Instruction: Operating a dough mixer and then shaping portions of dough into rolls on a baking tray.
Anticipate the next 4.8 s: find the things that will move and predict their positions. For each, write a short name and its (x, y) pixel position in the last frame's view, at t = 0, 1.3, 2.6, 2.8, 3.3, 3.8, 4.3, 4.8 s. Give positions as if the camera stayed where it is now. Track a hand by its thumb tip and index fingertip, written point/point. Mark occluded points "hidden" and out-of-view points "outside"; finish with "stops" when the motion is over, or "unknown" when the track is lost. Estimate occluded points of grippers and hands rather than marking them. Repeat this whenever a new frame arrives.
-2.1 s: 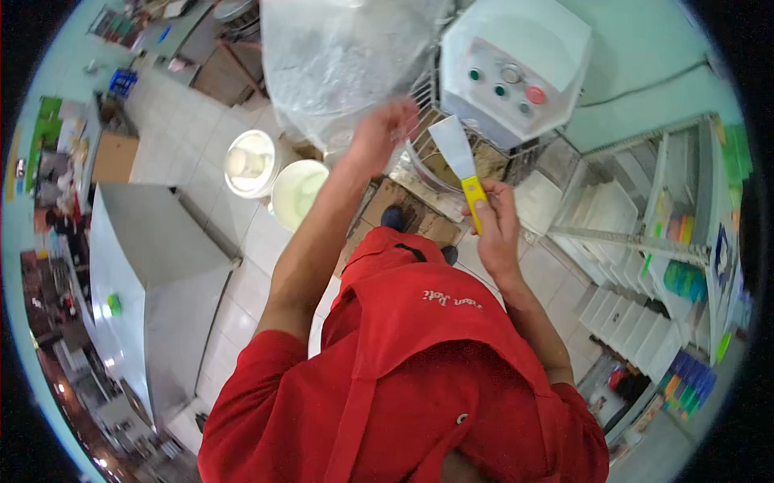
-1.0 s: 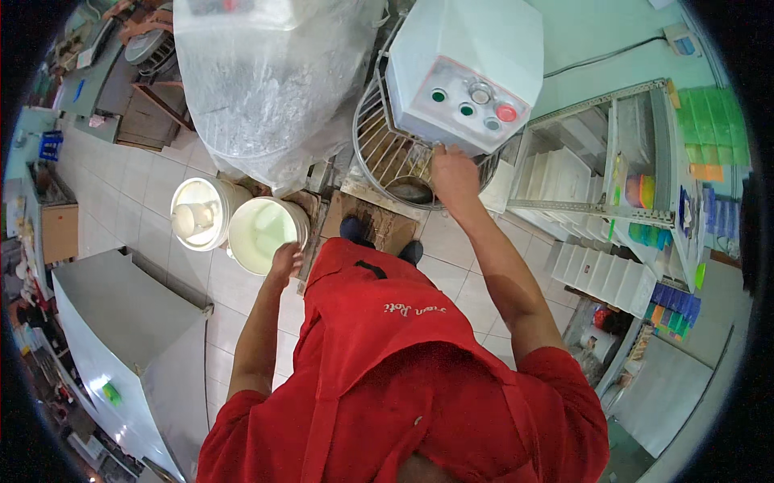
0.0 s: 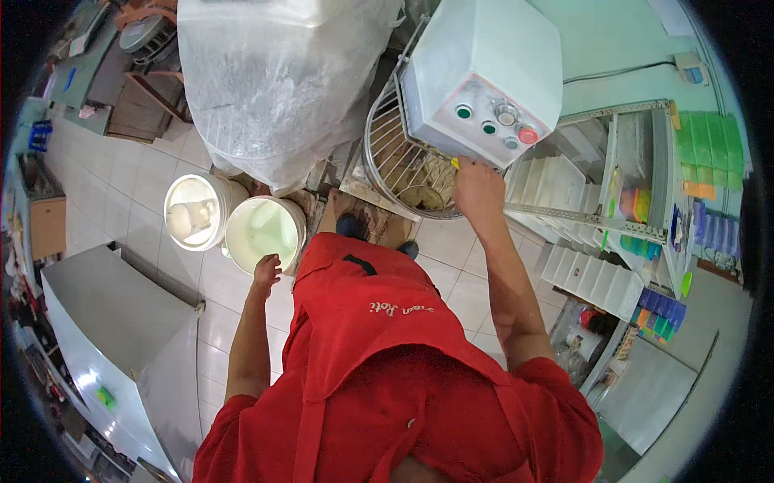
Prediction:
yellow-handled metal scraper: (456, 163) (481, 200) hidden hidden hidden hidden hidden hidden
left hand: (277, 255)/(278, 254) (335, 221)/(338, 218) (419, 220)/(420, 214) (430, 220)/(426, 218) (452, 211)/(440, 205) (457, 220)/(451, 212) (460, 216)/(453, 209) (440, 189)/(440, 187)
right hand: (464, 182)/(461, 165) (481, 222)/(490, 204) (523, 84)/(529, 62) (528, 87)/(534, 65) (528, 82)/(531, 59) (542, 96)/(545, 75) (544, 97)/(547, 78) (516, 69)/(516, 47)

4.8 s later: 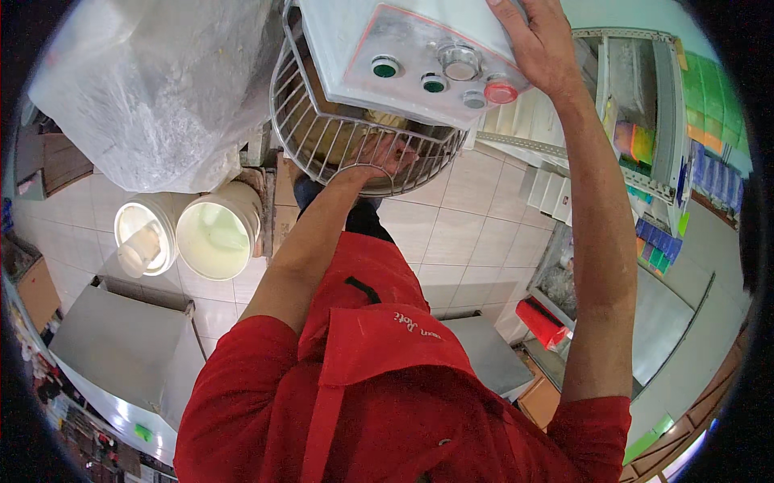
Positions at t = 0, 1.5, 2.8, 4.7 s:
left hand: (404, 149)/(405, 145) (420, 157)/(413, 141) (411, 150)/(415, 131) (395, 127)/(403, 127)
right hand: (496, 2)/outside (524, 24)/outside stops

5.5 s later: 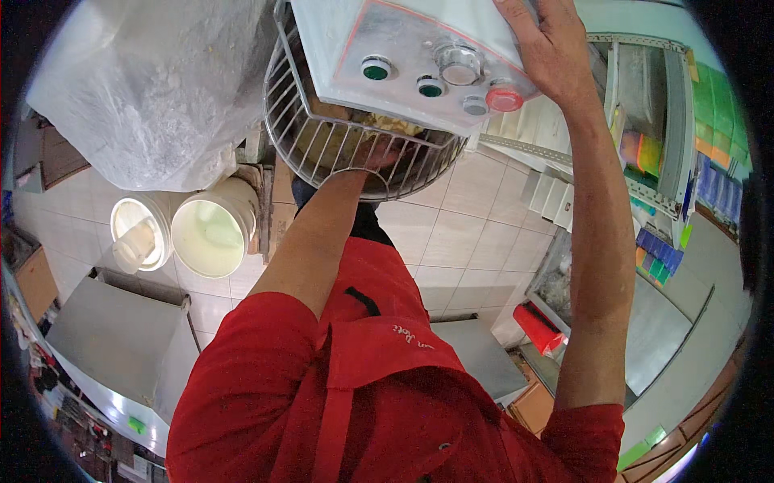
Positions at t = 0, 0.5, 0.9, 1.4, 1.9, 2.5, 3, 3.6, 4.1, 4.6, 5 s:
left hand: (382, 117)/(393, 120) (384, 112)/(397, 117) (389, 111)/(402, 116) (373, 107)/(396, 107) (387, 112)/(399, 106) (400, 127)/(404, 112) (408, 137)/(409, 119) (414, 135)/(416, 114) (412, 128)/(416, 108) (387, 119)/(408, 110) (383, 114)/(404, 108)

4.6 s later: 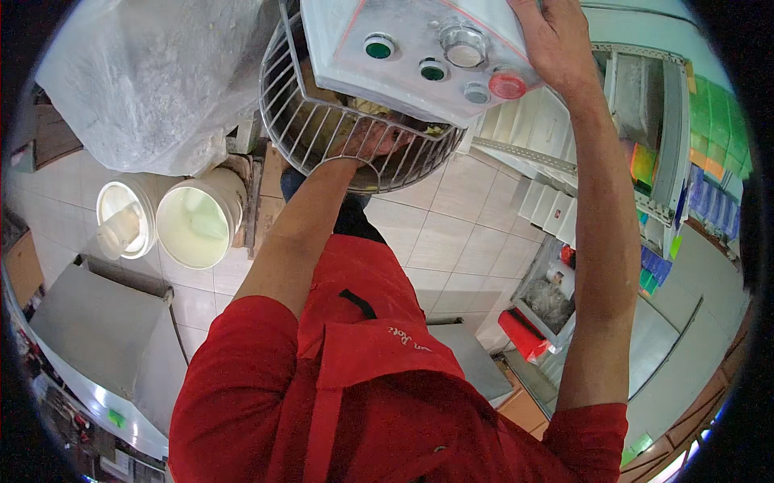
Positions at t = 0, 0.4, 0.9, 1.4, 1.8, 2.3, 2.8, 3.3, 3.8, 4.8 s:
left hand: (382, 115)/(405, 106) (379, 109)/(400, 104) (377, 106)/(399, 104) (378, 104)/(398, 104) (375, 107)/(396, 109) (377, 110)/(397, 111) (380, 118)/(395, 114) (388, 128)/(395, 117) (368, 141)/(359, 138) (319, 99)/(321, 95)

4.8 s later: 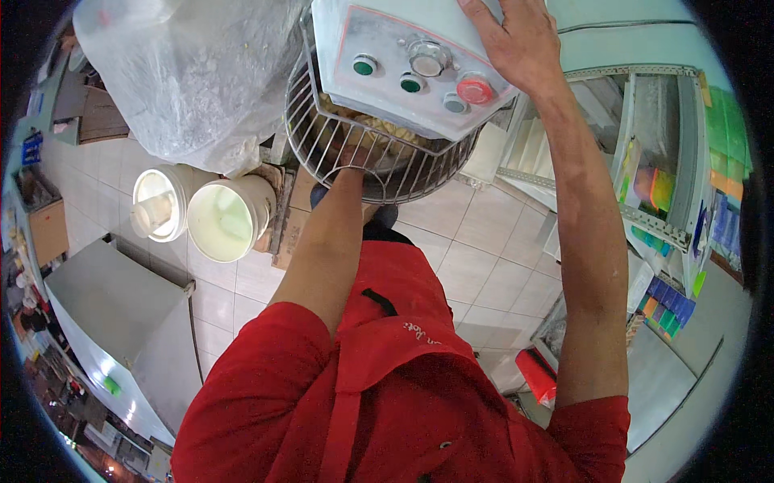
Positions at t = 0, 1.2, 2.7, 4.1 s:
left hand: (354, 120)/(357, 117) (386, 129)/(389, 132) (414, 173)/(407, 171) (420, 173)/(415, 165)
right hand: (470, 2)/outside (476, 9)/outside (479, 6)/outside (487, 7)/outside

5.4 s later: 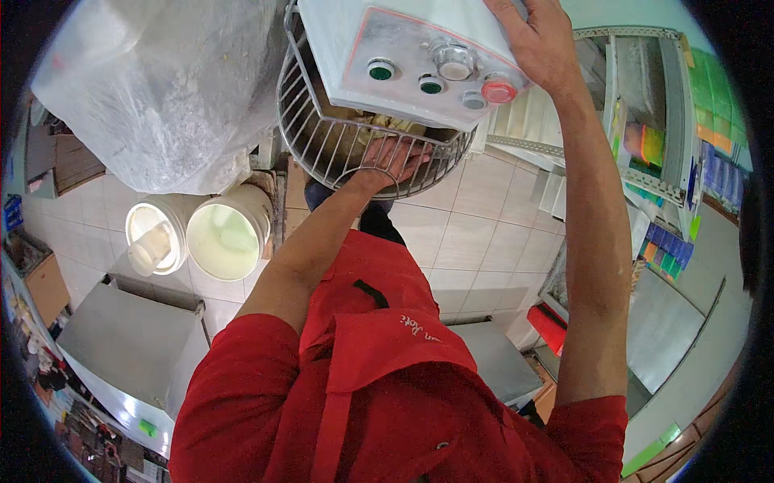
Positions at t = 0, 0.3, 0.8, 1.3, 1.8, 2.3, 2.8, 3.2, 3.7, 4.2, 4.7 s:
left hand: (421, 154)/(422, 141) (423, 161)/(424, 147) (417, 162)/(416, 149) (429, 164)/(424, 157) (373, 131)/(372, 132) (384, 133)/(392, 134) (383, 122)/(400, 117) (415, 150)/(408, 132) (404, 153)/(405, 137) (352, 128)/(364, 130) (363, 130)/(365, 133)
right hand: outside outside outside (499, 0)/outside outside outside outside outside outside outside outside

